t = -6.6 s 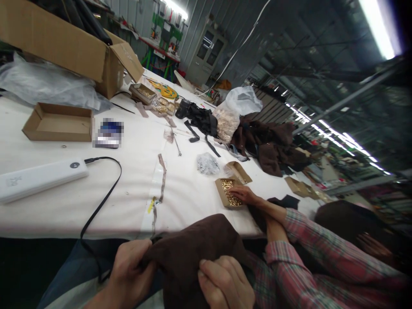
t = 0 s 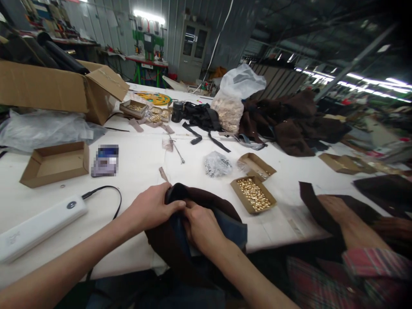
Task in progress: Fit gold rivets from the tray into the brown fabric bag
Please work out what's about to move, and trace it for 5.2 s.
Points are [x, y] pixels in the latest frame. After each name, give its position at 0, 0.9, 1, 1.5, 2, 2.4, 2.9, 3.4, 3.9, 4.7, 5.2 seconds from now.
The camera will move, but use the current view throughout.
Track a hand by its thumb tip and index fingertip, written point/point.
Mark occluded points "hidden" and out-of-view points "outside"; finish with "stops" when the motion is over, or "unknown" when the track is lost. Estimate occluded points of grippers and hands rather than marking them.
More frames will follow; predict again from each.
brown fabric bag: [192, 233] [189, 236] [189, 236] [189, 233] [186, 234] [184, 232] [185, 234] [183, 238] stops
left hand: [179, 204]/[172, 200] [163, 212]/[174, 208] [165, 211]/[176, 210] [169, 215]/[175, 211] [164, 217]/[174, 213] [162, 217]/[172, 214] [159, 215]/[160, 218] [160, 215]/[163, 214] [166, 216]/[163, 216] [164, 216]/[164, 218] [162, 217]/[160, 218]
right hand: [186, 216]/[180, 217] [185, 223]/[185, 228] [186, 223]/[184, 227] [184, 221]/[177, 224] [181, 222]/[173, 222] [178, 219]/[173, 222] [178, 219]/[176, 223] [179, 221]/[173, 224] [179, 223]/[175, 227] [178, 224]/[171, 225] [176, 225]/[169, 225]

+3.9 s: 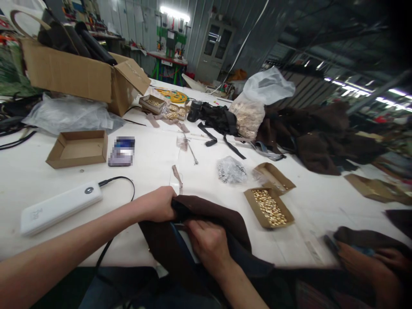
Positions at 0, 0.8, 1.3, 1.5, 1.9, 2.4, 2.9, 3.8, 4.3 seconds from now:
brown fabric bag: [194, 240] [195, 239] [194, 241] [194, 240] [192, 240] [193, 244] [196, 246] [195, 258] [205, 295]
left hand: [178, 215]/[175, 215] [177, 215]/[176, 216] [175, 215]/[173, 216] [174, 216]/[171, 215] [176, 218]/[174, 218] [172, 226]/[174, 229] [168, 226]/[177, 224] [169, 230]/[181, 225] [183, 289]/[184, 258]
right hand: [191, 224]/[185, 227] [190, 225]/[182, 225] [188, 226]/[180, 225] [186, 225]/[180, 225] [185, 223]/[180, 224] [193, 224]/[189, 232] [197, 225]/[192, 228] [190, 220]/[186, 225] [208, 249]/[198, 242]

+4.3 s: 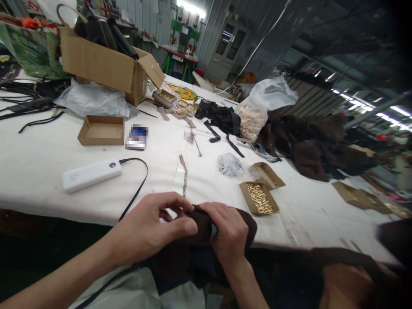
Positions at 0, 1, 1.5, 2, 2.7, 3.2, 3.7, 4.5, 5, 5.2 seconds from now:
brown fabric bag: [206, 233] [212, 254] [219, 227] [238, 221] [246, 220] [242, 222] [242, 243] [246, 264] stops
gold rivet: hidden hidden hidden hidden hidden [269, 188] [228, 212] [244, 234] [249, 234] [249, 234]
left hand: [194, 221]/[193, 209] [199, 225]/[207, 220] [204, 214]/[200, 218] [207, 195]/[202, 191] [262, 196]/[260, 191] [267, 189]/[264, 191] [233, 210]/[223, 208] [239, 232]/[244, 235] [241, 232]/[248, 237] [241, 233]/[250, 237]
right hand: [209, 212]/[201, 207] [234, 234]/[227, 223] [232, 209]/[227, 205] [232, 205]/[225, 205] [233, 202]/[225, 204] [238, 206]/[229, 206] [250, 228]/[246, 220] [263, 253]/[252, 244] [269, 254]/[256, 244] [268, 254]/[256, 243]

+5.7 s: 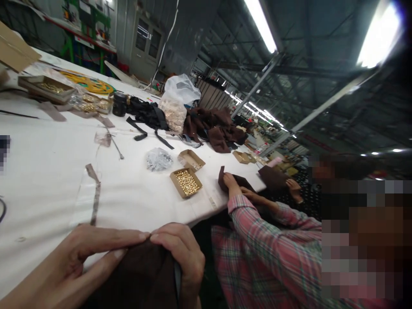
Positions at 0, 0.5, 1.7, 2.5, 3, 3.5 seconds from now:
brown fabric bag: [142, 276] [140, 272] [153, 237] [148, 226] [134, 228] [152, 217]
gold rivet: [149, 234] [153, 223] hidden hidden hidden hidden
left hand: [119, 250]/[130, 237] [130, 257]/[145, 229] [140, 240]/[122, 200] [140, 168]/[125, 190] [147, 166]/[127, 180] [157, 176]/[143, 181]
right hand: [164, 245]/[153, 244] [168, 239]/[156, 234] [157, 195]/[160, 196] [138, 235]/[153, 195] [154, 254]/[154, 262] unknown

